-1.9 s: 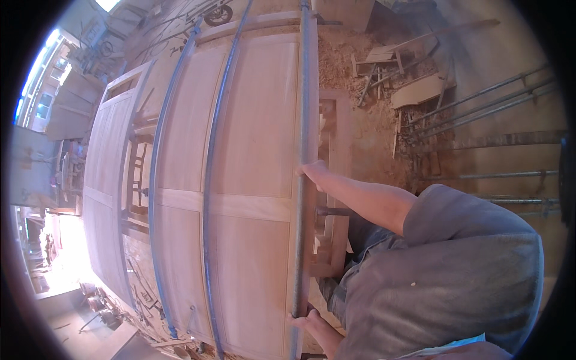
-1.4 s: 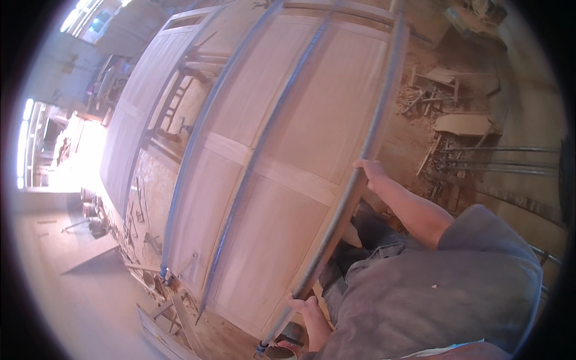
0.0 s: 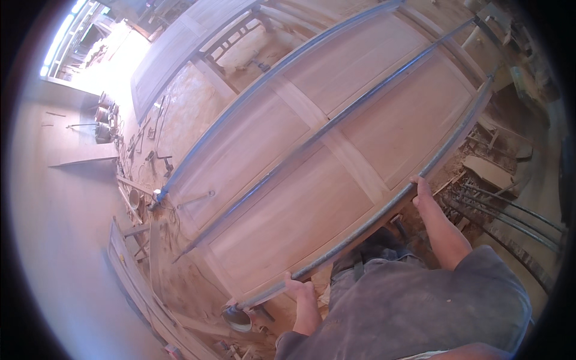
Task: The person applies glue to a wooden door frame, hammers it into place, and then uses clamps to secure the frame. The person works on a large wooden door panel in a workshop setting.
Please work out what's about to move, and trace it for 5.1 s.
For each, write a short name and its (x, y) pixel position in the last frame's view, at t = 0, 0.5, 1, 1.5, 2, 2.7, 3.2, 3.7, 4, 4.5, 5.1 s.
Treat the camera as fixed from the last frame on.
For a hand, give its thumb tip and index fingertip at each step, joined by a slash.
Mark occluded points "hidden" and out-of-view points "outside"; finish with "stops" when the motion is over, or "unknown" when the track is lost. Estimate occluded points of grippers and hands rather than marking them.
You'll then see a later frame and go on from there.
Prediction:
wooden door panel with three pipe clamps: (317, 141) (321, 133) (324, 134) (293, 149) (286, 165) (297, 164) stops
left hand: (286, 272)/(289, 269) (287, 269)/(294, 264) (296, 267)/(304, 262) (295, 260)/(301, 254) (297, 300)/(299, 300) (236, 288)/(225, 283) (234, 285)/(238, 289) (246, 281)/(251, 286) (253, 289)/(254, 292) (326, 310)/(326, 308) (365, 316)/(367, 310)
right hand: (412, 177)/(411, 177) (408, 177)/(409, 178) (419, 179)/(421, 181) (410, 162)/(410, 162) (410, 156)/(408, 159) (376, 288)/(379, 281) (349, 316)/(353, 309) (334, 347)/(338, 344) outside outside outside

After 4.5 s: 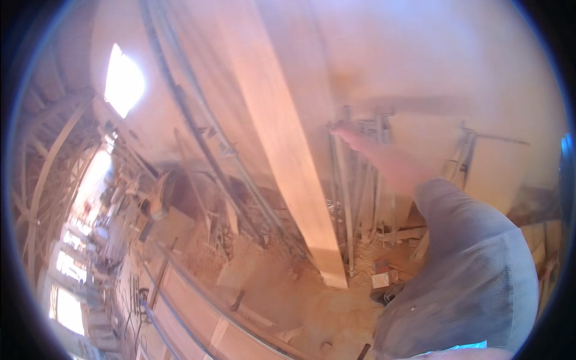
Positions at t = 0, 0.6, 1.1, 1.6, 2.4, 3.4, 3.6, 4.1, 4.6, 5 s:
long wide wooden plank: (282, 139) (282, 139) (279, 100) (288, 102) (309, 94) (340, 109) (329, 118) (327, 143) (313, 203) (313, 203)
long steel pipe clamp with holes: (212, 139) (212, 139) (212, 139) (212, 139) (212, 139) (168, 137) (169, 152) (161, 241) outside outside
left hand: (332, 310)/(337, 307) (303, 285)/(305, 283) (278, 240)/(279, 238) (240, 164)/(231, 161) (239, 158)/(230, 157) (202, 126)/(198, 126) (183, 137)/(184, 144) (153, 210)/(160, 217) outside outside
right hand: (333, 134)/(335, 127) (338, 128)/(342, 111) (318, 92)/(315, 74) (298, 116)/(311, 98) (307, 116)/(322, 93) (321, 113)/(333, 92) (304, 107)/(320, 86) (289, 106)/(298, 84) (294, 169)/(290, 148) (326, 334)/(306, 340)

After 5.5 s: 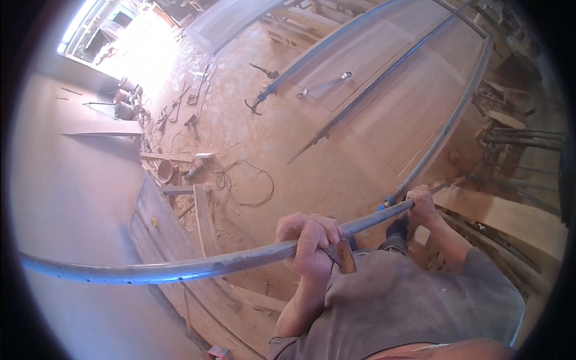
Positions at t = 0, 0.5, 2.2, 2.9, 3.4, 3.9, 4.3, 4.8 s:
long steel pipe clamp with holes: (311, 241) (260, 235) (153, 69) (153, 39) (157, 23) (159, 19) (166, 12) outside
left hand: (308, 228)/(299, 221) (224, 221)/(228, 205) (151, 63)/(151, 65) (160, 34)/(160, 35) (158, 14)/(159, 15) (164, 7)/(164, 8) outside/(174, 0) outside
right hand: (401, 203)/(411, 204) (411, 207)/(423, 213) (177, 98)/(182, 99) (163, 67)/(167, 68) (162, 45)/(166, 45) (159, 41)/(162, 41) (162, 40)/(163, 40) (177, 25)/(178, 25)

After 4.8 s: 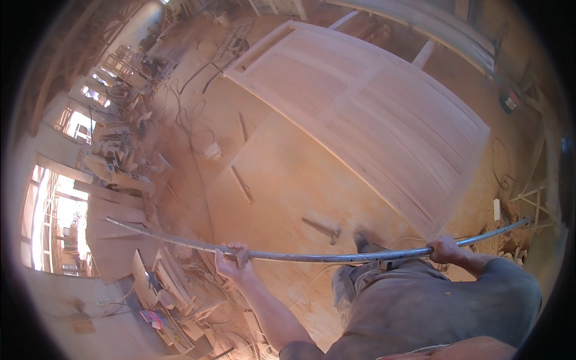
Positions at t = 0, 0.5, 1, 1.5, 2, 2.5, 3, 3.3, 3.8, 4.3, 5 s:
long steel pipe clamp with holes: (306, 258) (248, 174) (226, 119) (240, 96) (271, 91) (280, 101) (275, 92) (249, 69) (242, 68) stops
left hand: (214, 251)/(223, 245) (215, 168)/(217, 165) (208, 114)/(211, 110) (226, 93)/(229, 90) (236, 78)/(242, 75) (247, 86)/(252, 86) (245, 76)/(251, 75) (243, 69)/(248, 70) (230, 62)/(233, 63) (229, 64)/(229, 65) (229, 64)/(229, 65)
right hand: (431, 253)/(429, 252) (368, 215)/(370, 216) (312, 168)/(312, 168) (310, 137)/(310, 138) (318, 128)/(319, 127) (324, 139)/(324, 138) (316, 130)/(317, 129) (274, 97)/(275, 98) (285, 101)/(284, 102) (282, 100)/(282, 100) (284, 105)/(283, 106)

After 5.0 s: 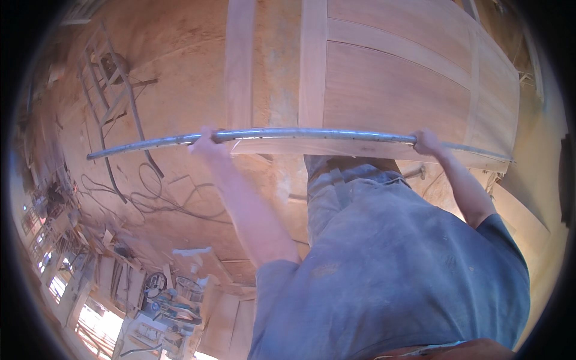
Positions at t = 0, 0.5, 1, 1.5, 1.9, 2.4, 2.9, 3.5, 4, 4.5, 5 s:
long steel pipe clamp with holes: (311, 133) (306, 129) (320, 122) (408, 120) (468, 146) (492, 155) (489, 150) (500, 158) (512, 173) (519, 178) (523, 183)
left hand: (203, 125)/(203, 126) (196, 125)/(195, 124) (203, 117)/(206, 116) (302, 95)/(292, 86) (455, 159)/(460, 144) (487, 177)/(487, 167) (500, 183)/(498, 176) (511, 173)/(507, 169) (514, 173)/(511, 171) stops
right hand: (415, 145)/(410, 143) (409, 139)/(407, 135) (398, 135)/(395, 128) (418, 189)/(418, 184) (456, 216)/(455, 211) (505, 197)/(506, 194) (508, 162)/(508, 156) (509, 165)/(508, 162) (512, 178)/(513, 174) (516, 181)/(514, 171) (518, 183)/(518, 174)

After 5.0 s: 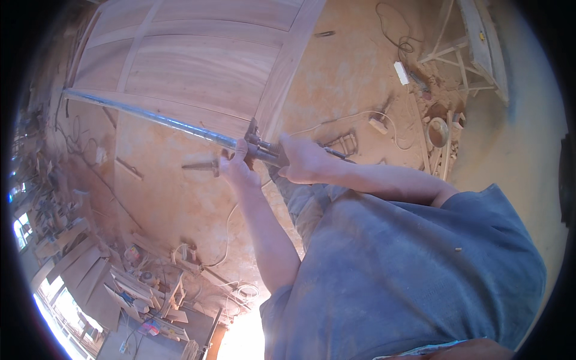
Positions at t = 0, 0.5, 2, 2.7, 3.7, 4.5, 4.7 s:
long steel pipe clamp with holes: (155, 118) (152, 122) (139, 114) (87, 151) hidden hidden (40, 99)
left hand: (240, 139)/(231, 135) (233, 148)/(238, 140) (266, 178)/(268, 176) (192, 241)/(192, 240) unknown
right hand: (281, 172)/(286, 149) (277, 161)/(281, 164) (292, 148)/(292, 141) (303, 142)/(306, 124) (119, 100)/(119, 96) (87, 91)/(87, 84) (85, 94)/(86, 88)

